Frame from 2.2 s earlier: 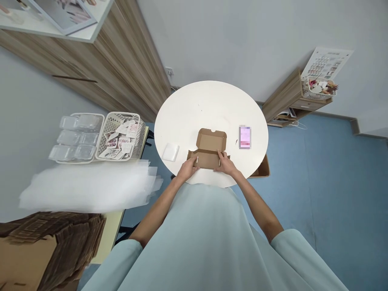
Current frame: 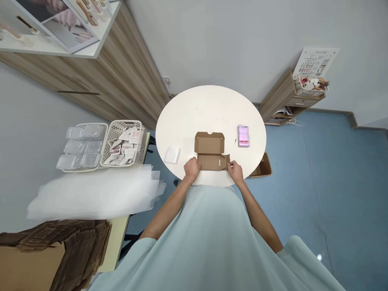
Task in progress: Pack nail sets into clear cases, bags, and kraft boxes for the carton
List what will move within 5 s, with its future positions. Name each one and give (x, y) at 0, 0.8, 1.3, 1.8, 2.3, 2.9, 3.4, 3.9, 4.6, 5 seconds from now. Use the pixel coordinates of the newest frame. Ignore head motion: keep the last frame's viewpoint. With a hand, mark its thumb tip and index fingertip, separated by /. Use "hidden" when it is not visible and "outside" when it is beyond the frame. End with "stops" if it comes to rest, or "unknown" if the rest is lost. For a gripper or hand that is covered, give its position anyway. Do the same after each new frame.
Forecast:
nail case in white foam bag: (172, 154) (172, 154) (172, 154) (172, 154) (173, 153) (192, 154) (210, 158) (211, 160) (211, 158) (211, 154)
left hand: (196, 163)/(197, 164) (198, 163)/(198, 164) (198, 163)/(199, 164) (198, 159)/(196, 161) (176, 157)/(165, 156) (186, 155)/(185, 148) (204, 156)/(200, 152) (203, 160)/(206, 158) (205, 162)/(208, 158) (198, 144)/(192, 136)
right hand: (229, 164)/(228, 166) (220, 161)/(222, 163) (224, 162)/(223, 162) (222, 160)/(224, 162) (225, 163)/(226, 167) (218, 157)/(221, 149) (215, 157)/(219, 157) (217, 162)/(215, 159) (217, 162)/(215, 161) (223, 143)/(227, 137)

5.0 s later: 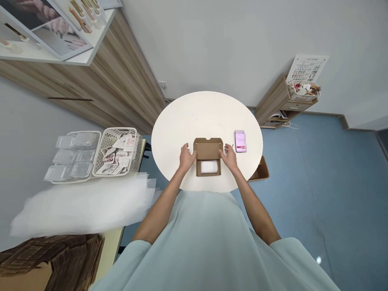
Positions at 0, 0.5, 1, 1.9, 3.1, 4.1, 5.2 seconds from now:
small kraft cardboard box: (209, 156) (208, 155) (209, 156) (209, 161) (210, 167) (210, 163) (212, 167)
left hand: (195, 151)/(189, 143) (200, 148)/(193, 138) (200, 157)/(196, 146) (196, 170)/(195, 159) (198, 176)/(199, 169) (199, 171)/(198, 164) (201, 169)/(200, 168)
right hand: (220, 150)/(224, 143) (217, 147)/(224, 138) (220, 157)/(223, 147) (221, 171)/(223, 160) (222, 175)/(220, 173) (222, 169)/(220, 166) (224, 166)/(224, 169)

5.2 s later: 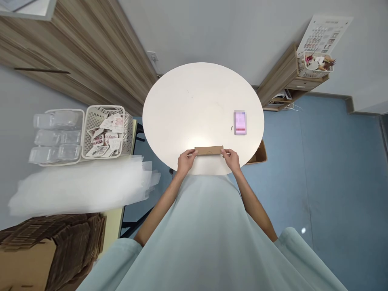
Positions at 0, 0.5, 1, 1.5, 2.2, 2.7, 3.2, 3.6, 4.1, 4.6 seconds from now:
small kraft cardboard box: (209, 150) (209, 150) (209, 156) (216, 161) (261, 189) (286, 170) (286, 156) (273, 151) (258, 150) (250, 152)
left hand: (197, 151)/(196, 151) (197, 151)/(196, 150) (199, 164)/(196, 161) (206, 168)/(202, 165) (253, 197)/(244, 189) (279, 172)/(269, 171) (282, 159)/(275, 158) (273, 156)/(270, 155) (259, 153)/(258, 153) unknown
right hand: (221, 149)/(222, 152) (222, 148)/(221, 151) (221, 162)/(221, 160) (229, 168)/(228, 165) (278, 197)/(274, 194) (300, 178)/(294, 175) (296, 161)/(295, 160) (276, 156)/(276, 154) (259, 154)/(259, 153) (252, 156)/(251, 155)

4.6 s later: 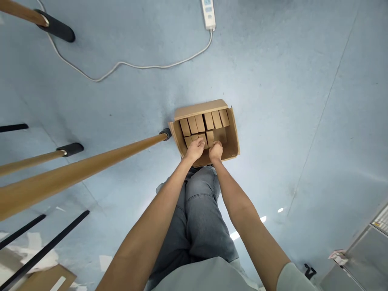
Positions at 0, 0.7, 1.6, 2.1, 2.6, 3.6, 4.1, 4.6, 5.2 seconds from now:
right hand: (213, 147)/(213, 143) (244, 219)/(235, 215) unknown

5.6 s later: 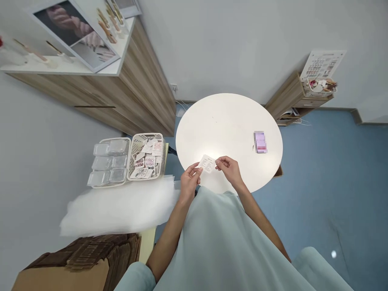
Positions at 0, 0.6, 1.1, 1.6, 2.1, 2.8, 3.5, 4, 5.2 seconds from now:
white card of press-on nails: (207, 163) (221, 166) (216, 166) (216, 168) (216, 172) (217, 174) (213, 169) (220, 171) (216, 173)
left hand: (203, 167)/(200, 163) (216, 170)/(223, 169) (217, 174)/(214, 166) (215, 177)/(207, 167) (210, 176)/(208, 174) (213, 179)/(219, 173) (216, 177)/(207, 168) (215, 177)/(212, 170) (211, 176)/(207, 171)
right hand: (215, 160)/(216, 163) (230, 157)/(226, 164) (224, 160)/(222, 162) (223, 164)/(223, 168) (223, 165)/(223, 169) (221, 165)/(218, 169) (217, 169)/(217, 170) (225, 166)/(224, 169) (221, 168)/(222, 172)

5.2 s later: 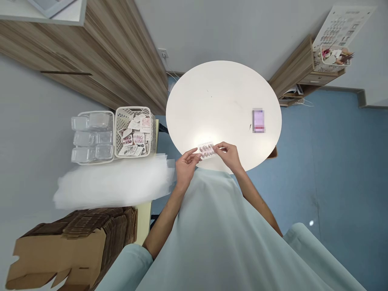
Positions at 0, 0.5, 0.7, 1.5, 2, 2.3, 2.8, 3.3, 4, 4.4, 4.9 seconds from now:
white card of press-on nails: (207, 150) (207, 151) (210, 153) (228, 149) (236, 149) (236, 148) (216, 148) (185, 151) (169, 149) hidden hidden
left hand: (202, 153)/(198, 149) (202, 153)/(200, 152) (205, 154)/(202, 153) (224, 147)/(219, 143) (232, 145)/(228, 145) (231, 150)/(227, 155) (211, 150)/(209, 156) (178, 154)/(178, 159) (146, 157)/(151, 159) (107, 155)/(107, 151) (109, 158)/(95, 150)
right hand: (212, 146)/(213, 150) (213, 147)/(214, 150) (217, 146)/(217, 149) (234, 156)/(233, 155) (244, 151)/(241, 152) (243, 143)/(241, 147) (216, 152)/(216, 138) (185, 156)/(181, 142) (166, 152)/(163, 135) (139, 154)/(131, 135) (127, 156)/(117, 137)

